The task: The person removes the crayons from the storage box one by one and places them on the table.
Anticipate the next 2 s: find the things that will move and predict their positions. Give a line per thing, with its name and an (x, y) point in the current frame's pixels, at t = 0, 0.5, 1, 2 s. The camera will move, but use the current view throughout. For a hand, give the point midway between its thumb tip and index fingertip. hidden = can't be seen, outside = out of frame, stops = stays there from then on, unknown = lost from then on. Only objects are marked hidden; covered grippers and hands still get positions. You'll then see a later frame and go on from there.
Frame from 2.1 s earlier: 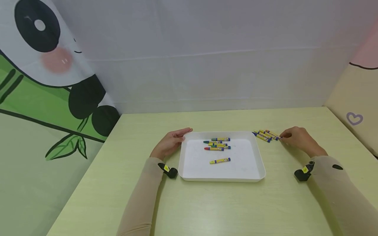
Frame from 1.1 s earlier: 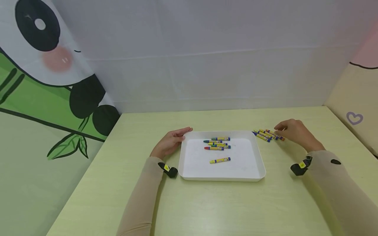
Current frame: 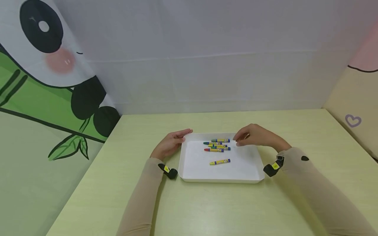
right hand: (231, 142) (223, 155) (222, 159) (221, 161)

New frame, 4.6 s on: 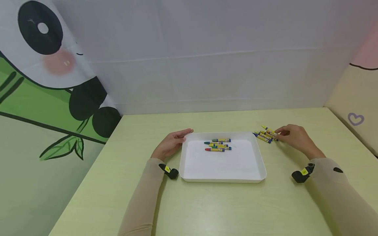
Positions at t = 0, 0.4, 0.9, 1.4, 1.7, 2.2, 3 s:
yellow crayon: hidden (276, 132) (281, 134) (281, 136) (281, 136) (282, 142) (282, 142)

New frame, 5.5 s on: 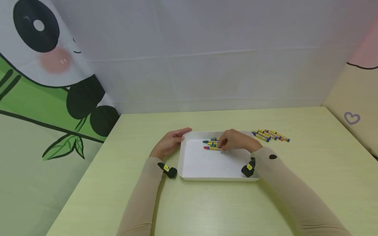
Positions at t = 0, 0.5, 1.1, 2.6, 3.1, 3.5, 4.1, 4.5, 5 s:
red crayon: (213, 148) (213, 148) (211, 150) (247, 127) (265, 125) (274, 125) (284, 128) stops
right hand: (214, 149) (214, 150) (214, 150) (250, 132) (266, 130) (275, 130) (285, 133) (287, 135) (287, 136)

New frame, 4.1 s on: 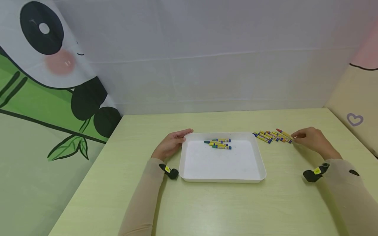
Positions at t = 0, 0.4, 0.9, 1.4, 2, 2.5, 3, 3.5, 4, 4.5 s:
right hand: (286, 138) (287, 141) (288, 141) (286, 138) (270, 132) (250, 133) (234, 140) (226, 144) (224, 147) (223, 149)

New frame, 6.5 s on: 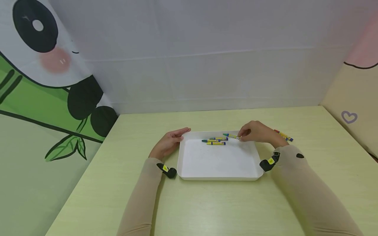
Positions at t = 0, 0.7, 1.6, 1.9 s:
teal green crayon: (232, 136) (247, 131) (259, 134) (260, 133)
right hand: (234, 139) (248, 136) (259, 139) (259, 137)

